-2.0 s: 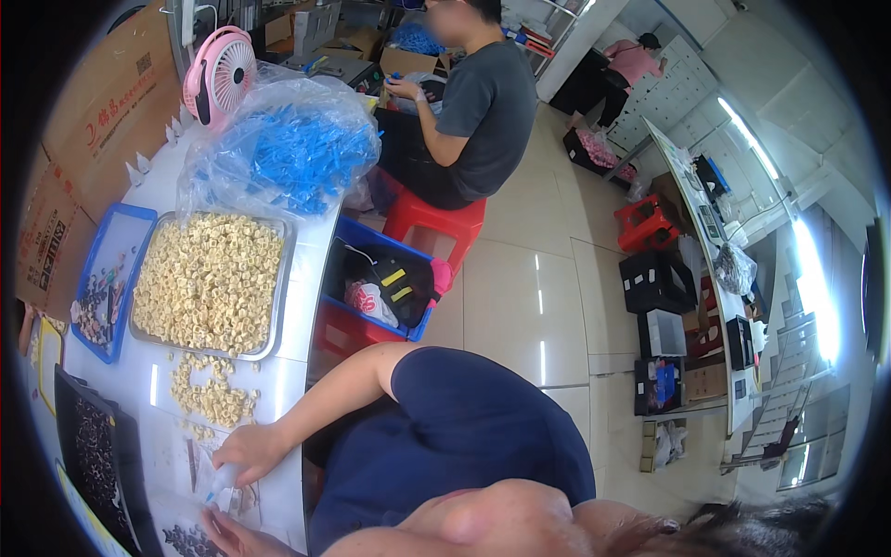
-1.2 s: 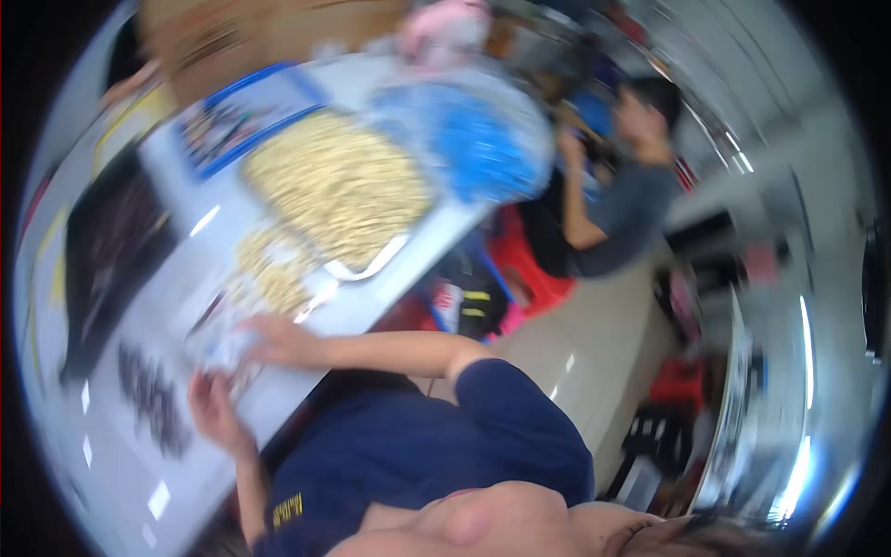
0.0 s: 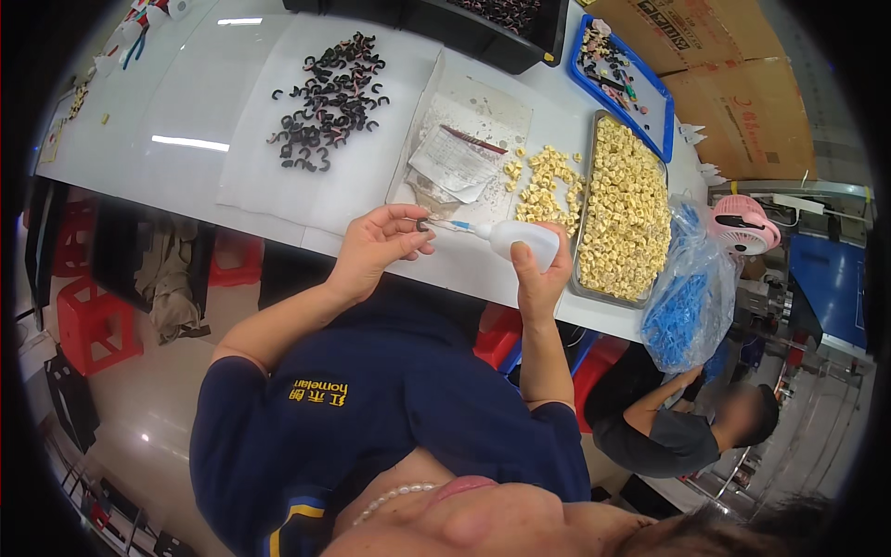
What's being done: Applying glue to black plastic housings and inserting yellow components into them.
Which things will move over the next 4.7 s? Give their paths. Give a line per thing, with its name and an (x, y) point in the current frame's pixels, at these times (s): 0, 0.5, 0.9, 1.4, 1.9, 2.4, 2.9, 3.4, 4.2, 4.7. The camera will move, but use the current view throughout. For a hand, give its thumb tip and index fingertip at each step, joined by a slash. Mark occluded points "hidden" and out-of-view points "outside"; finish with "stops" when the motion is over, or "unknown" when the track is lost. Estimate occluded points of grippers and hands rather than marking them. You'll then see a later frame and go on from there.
white glue bottle with blue nozzle: (518, 240) (508, 248) (505, 248) (499, 246) (496, 244) (497, 246) (504, 252) (499, 251) (511, 206) (489, 197)
black curved plastic housing: (422, 226) (423, 227) (423, 229) (422, 229) (420, 229) (419, 229) (418, 229) (419, 229) (407, 225) (395, 205)
right hand: (516, 242)/(532, 230) (501, 251)/(522, 238) (492, 249)/(516, 236) (483, 247)/(510, 236) (482, 246)/(507, 235) (484, 245)/(507, 237) (491, 253)/(515, 242) (486, 252)/(509, 241) (500, 219)/(509, 210) (516, 185)/(527, 171)

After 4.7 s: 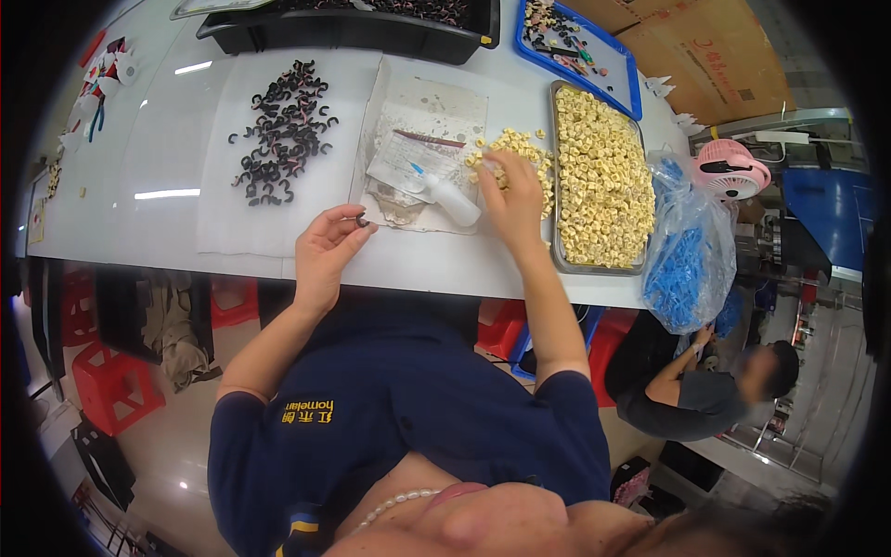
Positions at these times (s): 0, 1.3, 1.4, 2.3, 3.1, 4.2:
black curved plastic housing: (362, 220) (402, 233) (403, 233) (439, 248) (423, 240) (419, 231)
small yellow insert: hidden hidden hidden (441, 249) (423, 241) (419, 231)
left hand: (365, 233)/(361, 209) (398, 246)/(400, 220) (400, 246)/(403, 219) (430, 245)/(441, 234) (406, 233)/(431, 228) (400, 226)/(430, 224)
right hand: (480, 174)/(489, 159) (464, 197)/(460, 187) (457, 218)/(449, 207) (447, 252)/(443, 223) (419, 251)/(429, 222) (429, 242)/(437, 215)

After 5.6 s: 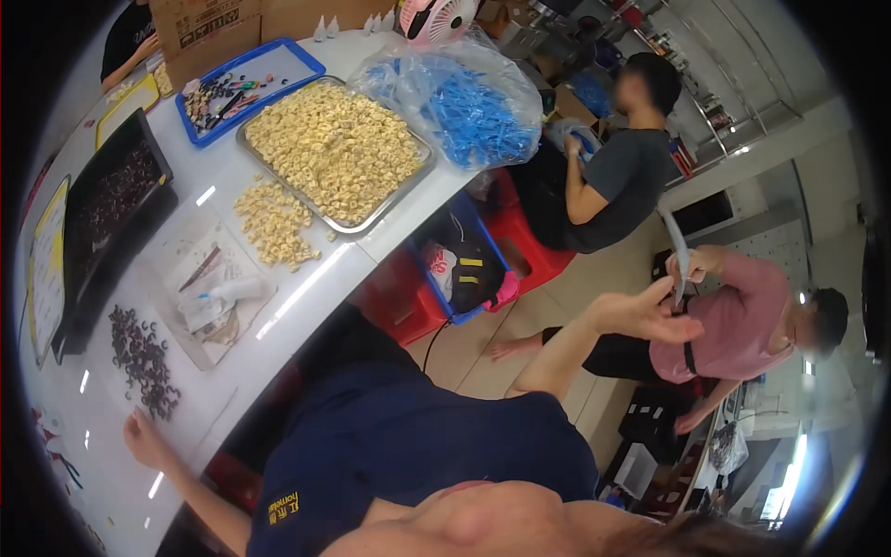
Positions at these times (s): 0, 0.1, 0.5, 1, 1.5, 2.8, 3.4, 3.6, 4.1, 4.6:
blue disposable face mask: (677, 253) (658, 254) (554, 315) (207, 308) (206, 381) (220, 427) (185, 417) (169, 422) (201, 440) (226, 432)
clear plastic mask wrapper: (677, 253) (658, 254) (554, 315) (207, 308) (206, 381) (220, 427) (187, 419) (169, 422) (201, 440) (242, 438)
left hand: (135, 409)/(132, 414) (136, 408)/(130, 412) (140, 427)/(129, 425) (214, 415)/(180, 381) (173, 396)/(152, 374) (181, 424)/(181, 427) (162, 441)/(154, 440) (158, 450)/(149, 449) (171, 453)/(168, 448) (189, 450)/(182, 425)
right hand: (672, 273)/(702, 317) (666, 262)/(705, 303) (618, 299)/(606, 283) (202, 300)/(199, 336) (183, 355)/(187, 363) (171, 411)/(171, 406) (150, 407)/(152, 404) (135, 373)/(141, 382) (156, 401)/(127, 394) (172, 403)/(171, 401)

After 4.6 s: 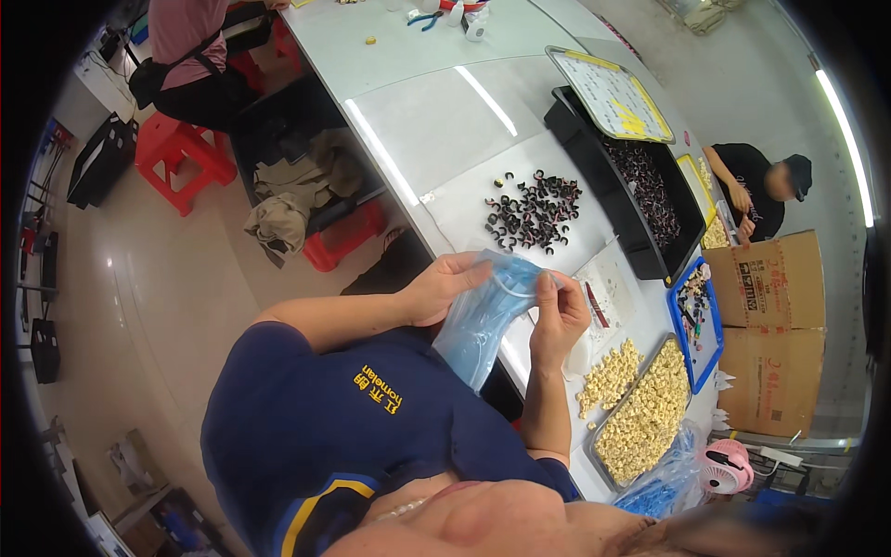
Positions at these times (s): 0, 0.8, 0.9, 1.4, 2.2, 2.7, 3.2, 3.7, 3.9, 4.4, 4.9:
blue disposable face mask: (484, 315) (579, 307) (571, 305) (566, 311) (538, 291) (520, 289) (499, 320) (517, 286) (539, 280) (644, 419) (486, 259)
clear plastic mask wrapper: (475, 330) (330, 171) (330, 169) hidden hidden hidden hidden hidden hidden hidden hidden
left hand: (487, 269)/(508, 270) (329, 171)/(316, 158) (331, 182)/(323, 160) (354, 188)/(358, 181) (332, 198)/(327, 194) (397, 225)/(398, 219) (488, 269)/(511, 272) (476, 263)/(484, 249) (473, 251)/(464, 236) (493, 411)/(556, 408) (353, 225)/(370, 183)
right hand: (539, 277)/(538, 273) (651, 312)/(637, 311) (641, 309)/(628, 309) (635, 316)/(625, 315) (599, 274)/(597, 268) (575, 256)/(576, 234) (526, 261)/(510, 244) (543, 295)/(544, 279) (604, 300)/(611, 293) (718, 388)/(714, 377) (685, 317)/(665, 309)

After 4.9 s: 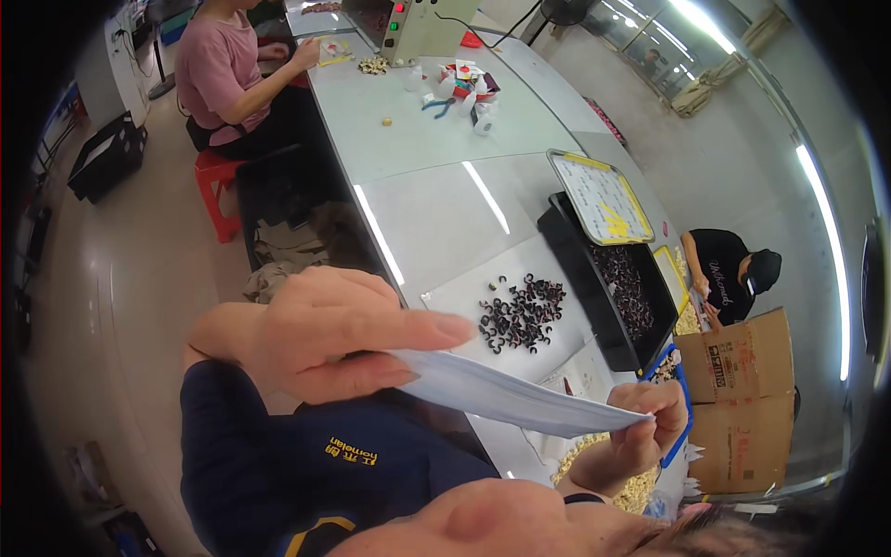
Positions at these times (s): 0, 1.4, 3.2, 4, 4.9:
blue disposable face mask: (512, 395) (506, 537) outside outside (538, 555)
left hand: (416, 367)/(446, 348) outside outside outside/(574, 556) (537, 545)/(570, 550)
right hand: (650, 429)/(636, 416) outside outside (512, 477)/(502, 479) (509, 469)/(503, 470)

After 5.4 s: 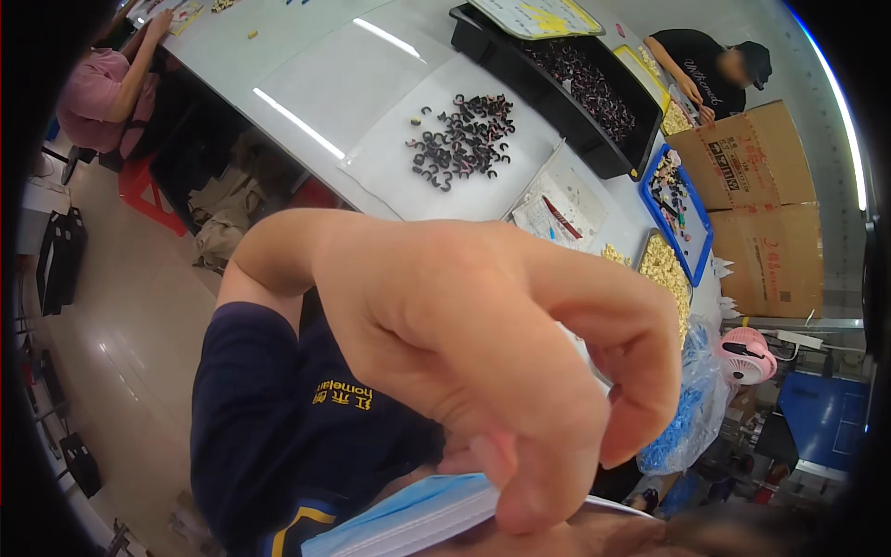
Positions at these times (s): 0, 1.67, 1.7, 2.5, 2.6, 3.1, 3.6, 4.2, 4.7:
black curved plastic housing: (415, 121) (415, 121) (415, 121) (415, 121) (415, 123) (416, 129) hidden hidden (364, 72)
small yellow insert: (415, 120) (415, 120) (415, 120) (415, 120) (415, 122) (416, 128) hidden hidden (364, 71)
left hand: (553, 480)/(487, 521) (467, 211)/(477, 203) (465, 210)/(476, 204) (414, 125)/(423, 108) (414, 129)/(422, 116) (416, 134)/(424, 124) (488, 21)/(488, 17) (410, 121)/(415, 116) (403, 147)/(407, 139)
right hand: (473, 360)/(468, 361) (569, 284)/(584, 278) (572, 280)/(593, 273) (542, 266)/(562, 255) (542, 267)/(563, 257) (548, 266)/(568, 258) (545, 266)/(567, 257) (546, 267)/(565, 257) (557, 270)/(577, 261)

